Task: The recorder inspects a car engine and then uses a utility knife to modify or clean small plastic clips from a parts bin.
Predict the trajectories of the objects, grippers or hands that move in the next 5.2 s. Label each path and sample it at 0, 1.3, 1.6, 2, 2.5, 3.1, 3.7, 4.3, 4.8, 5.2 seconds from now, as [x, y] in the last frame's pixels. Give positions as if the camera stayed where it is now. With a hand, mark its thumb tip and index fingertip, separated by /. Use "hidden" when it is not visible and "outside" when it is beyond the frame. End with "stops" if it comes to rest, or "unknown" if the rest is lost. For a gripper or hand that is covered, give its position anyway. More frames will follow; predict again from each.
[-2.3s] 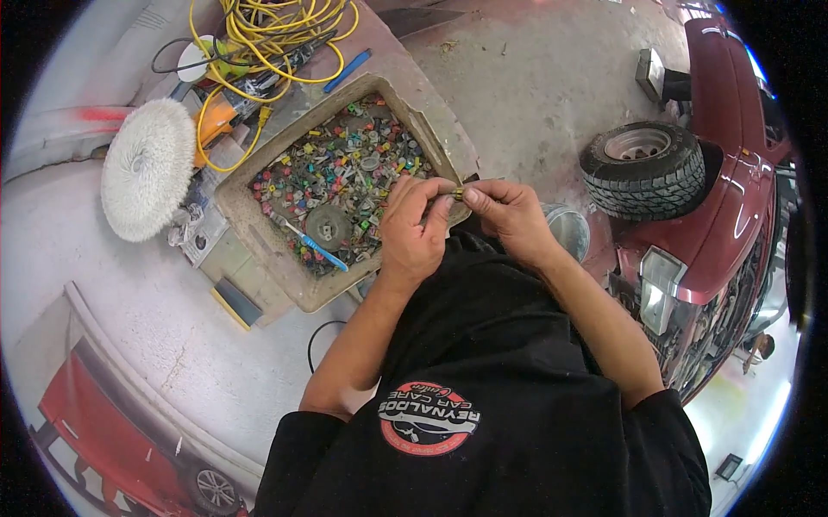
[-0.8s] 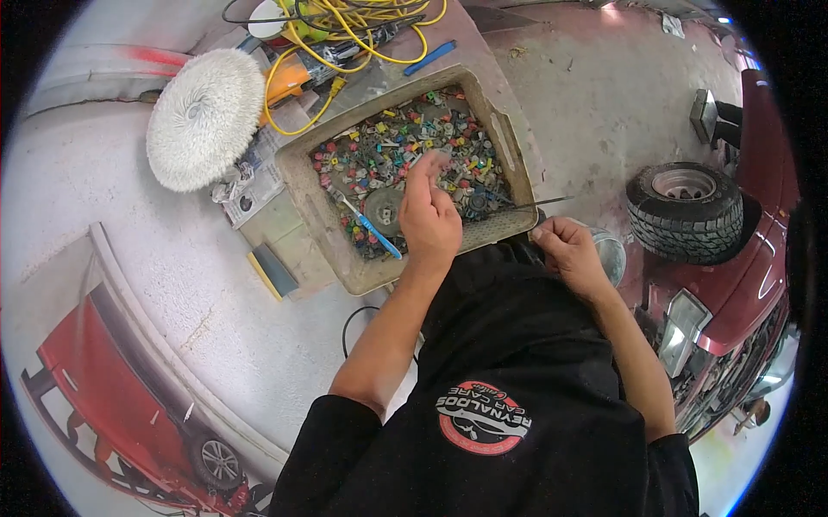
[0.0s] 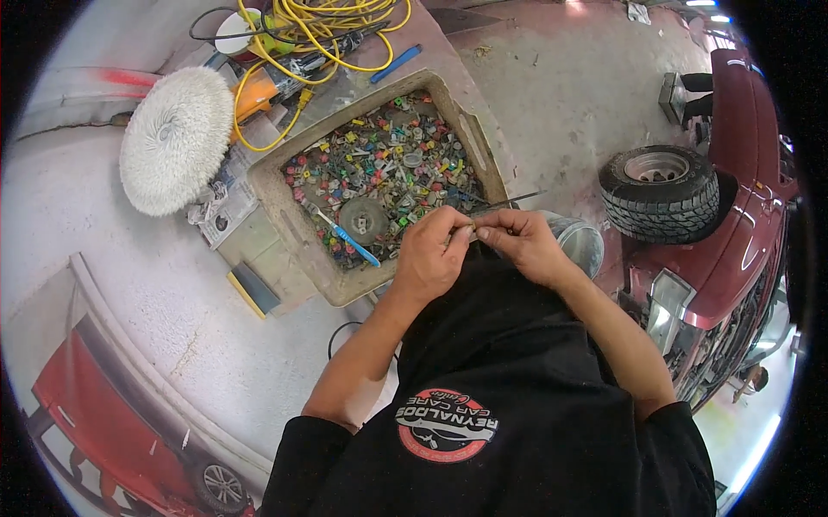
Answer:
small yellow plastic clip: [474, 229] [521, 272] [577, 262] [602, 261] [601, 255] [627, 261] [640, 270] [646, 286] [630, 278] [621, 266]
left hand: [467, 229]/[464, 223] [508, 264]/[515, 257] [570, 266]/[573, 255] [597, 270]/[609, 255] [601, 268]/[604, 245] [617, 267]/[624, 252] [631, 277]/[642, 270] [642, 295]/[649, 291] [626, 288]/[641, 276] [614, 274]/[621, 269]
right hand: [479, 232]/[475, 230] [534, 281]/[523, 264] [585, 268]/[576, 256] [608, 259]/[591, 256] [618, 293]/[615, 266] [633, 283]/[635, 261] [638, 280]/[638, 265] [641, 289]/[637, 275] [635, 272]/[618, 265] [625, 266]/[609, 259]

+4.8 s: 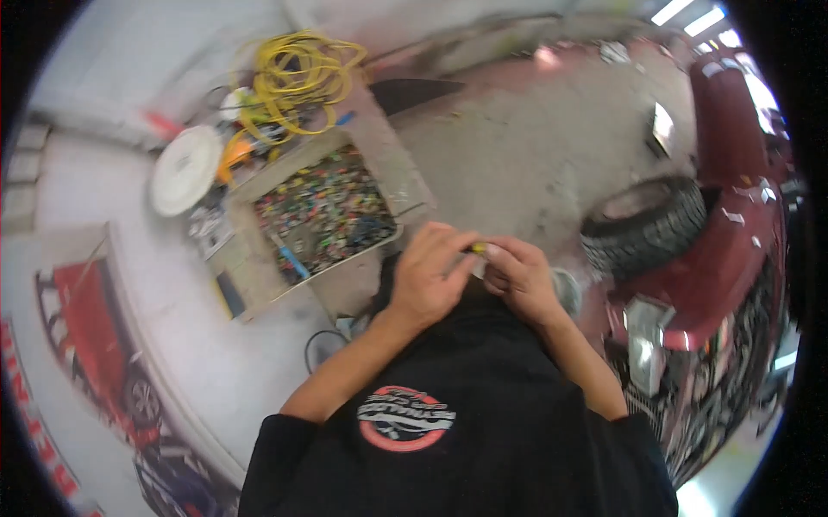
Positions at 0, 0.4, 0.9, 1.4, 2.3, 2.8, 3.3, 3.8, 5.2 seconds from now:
small yellow plastic clip: [477, 248] [459, 236] [461, 242] [479, 253] [496, 239] [486, 176] [545, 88] [471, 66] [373, 132]
blue utility knife: [343, 120] [343, 120] [343, 120] [343, 120] [343, 120] [343, 120] [340, 136] [388, 107] [400, 145]
left hand: [471, 257]/[473, 237] [448, 242]/[445, 231] [452, 250]/[457, 230] [469, 261]/[469, 248] [453, 244]/[444, 225] [390, 118]/[375, 116] [359, 128]/[347, 134] [401, 114]/[395, 111] [409, 140]/[417, 150]
right hand: [489, 245]/[473, 243] [467, 237]/[453, 235] [471, 242]/[459, 239] [486, 253]/[475, 251] [506, 235]/[497, 240] [491, 170]/[484, 175] [548, 84]/[546, 90] [472, 61]/[473, 68] [375, 129]/[371, 130]

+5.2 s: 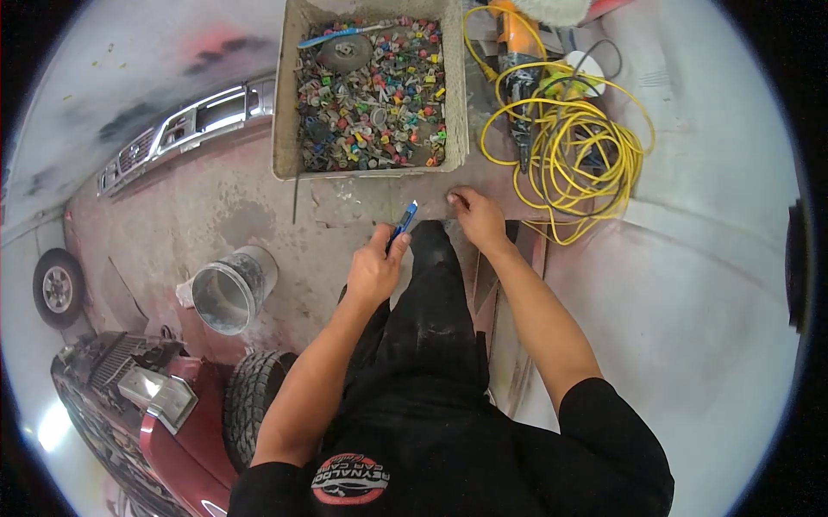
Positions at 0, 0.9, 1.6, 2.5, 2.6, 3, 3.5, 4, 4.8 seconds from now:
blue utility knife: [401, 224] [444, 198] [450, 195] [449, 208] [449, 210] [449, 210] [450, 200] stops
left hand: [405, 237]/[392, 239] [439, 224]/[436, 199] [444, 229]/[440, 200] [454, 238]/[448, 203] [455, 239]/[448, 203] [453, 240]/[447, 203] [452, 236]/[446, 203] [451, 237]/[448, 203] [452, 230]/[443, 203]
right hand: [452, 200]/[455, 195] [462, 197]/[464, 189] [460, 196]/[463, 192] [464, 197]/[463, 190] [463, 197]/[463, 190] [485, 181]/[484, 171] [468, 197]/[464, 186] stops

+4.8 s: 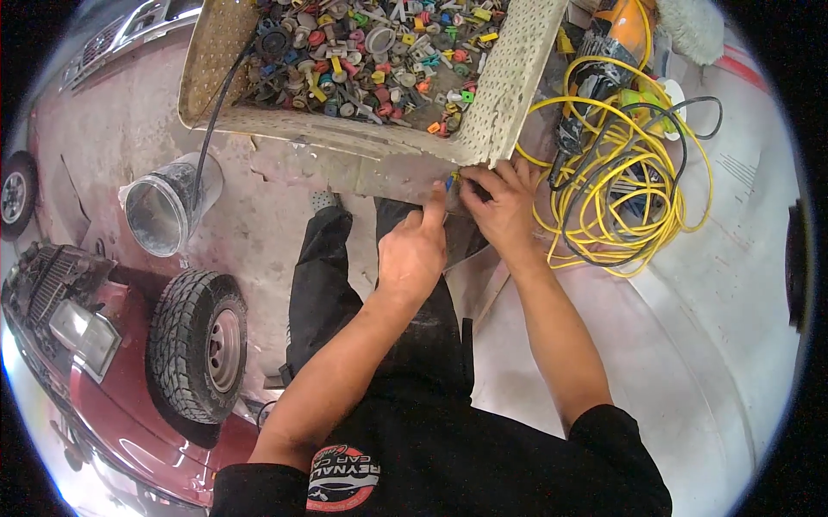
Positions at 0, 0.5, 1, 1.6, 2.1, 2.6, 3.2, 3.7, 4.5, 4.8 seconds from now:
small yellow plastic clip: [457, 176] [454, 181] [440, 184] stops
blue utility knife: [446, 191] [446, 192] [400, 203] [432, 198] [430, 196] [425, 197] [428, 196] [425, 196] [422, 204] [422, 206]
left hand: [433, 224]/[433, 184] [436, 227]/[435, 188] [394, 232]/[389, 198] [409, 232]/[420, 194] [407, 227]/[419, 192] [400, 225]/[412, 196] [403, 227]/[413, 200] [404, 218]/[412, 196] [401, 231]/[417, 197] [409, 233]/[418, 200]
right hand: [465, 186]/[467, 174] [460, 194]/[465, 179] [451, 195]/[453, 178] [448, 198]/[453, 185] [444, 199]/[448, 187] stops

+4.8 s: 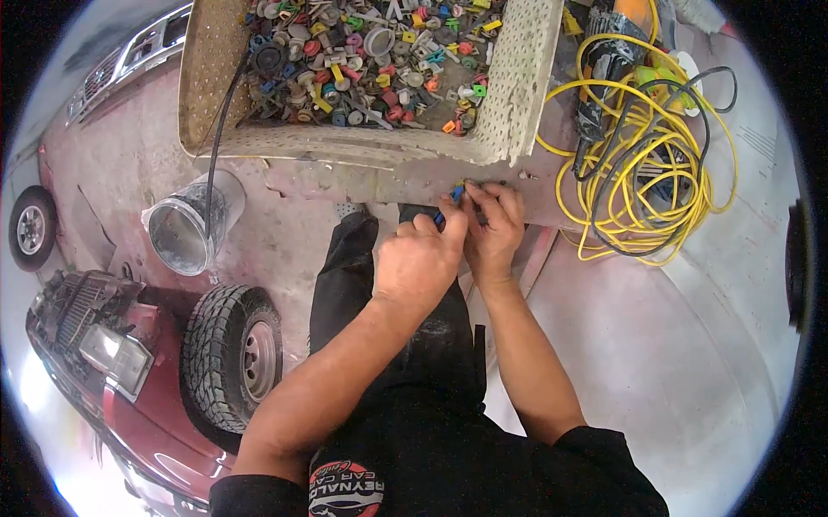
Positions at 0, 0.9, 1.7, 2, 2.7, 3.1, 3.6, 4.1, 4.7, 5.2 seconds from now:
small yellow plastic clip: [463, 186] [462, 182] [398, 274] [370, 233] [332, 175] [334, 175] [332, 175] [331, 175] [332, 178] [328, 181]
blue utility knife: [446, 208] [412, 220] [297, 320] [295, 245] [319, 196] [331, 193] [334, 192] [332, 190] [339, 201] [338, 195]
left hand: [435, 237]/[442, 202] [405, 232]/[404, 257] [285, 337]/[305, 325] [287, 259]/[289, 235] [321, 212]/[313, 192] [334, 214]/[325, 190] [339, 219]/[323, 193] [342, 224]/[326, 192] [351, 228]/[328, 194] [352, 221]/[332, 197]
right hand: [464, 201]/[468, 186] [464, 195]/[471, 182] [389, 277]/[405, 257] [362, 187]/[366, 167] [347, 182]/[340, 167] [348, 183]/[339, 170] unknown

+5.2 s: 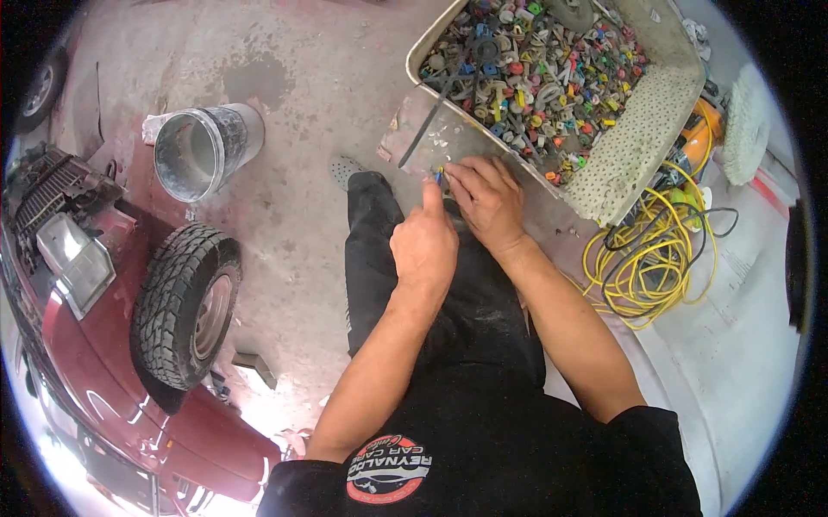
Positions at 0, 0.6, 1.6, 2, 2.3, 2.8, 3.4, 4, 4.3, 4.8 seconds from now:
small yellow plastic clip: [441, 169] [444, 169] [452, 206] [482, 333] [480, 440] [449, 179] [444, 162] stops
blue utility knife: [436, 184] [440, 183] [395, 228] [372, 350] [369, 490] [341, 236] [421, 178] [435, 172] stops
left hand: [440, 212]/[428, 183] [439, 203]/[431, 185] [397, 246]/[387, 221] [378, 367]/[370, 332] [376, 495]/[364, 481] [347, 248]/[343, 228] [421, 189]/[416, 176] [417, 187]/[421, 170] [421, 183]/[426, 167] [416, 193]/[424, 168]
right hand: [456, 180]/[454, 167] [457, 178]/[456, 166] [458, 210]/[458, 196] [499, 338]/[471, 314] [519, 436]/[495, 424] [454, 184]/[450, 175] [460, 175]/[466, 159] [453, 175]/[457, 162] stops

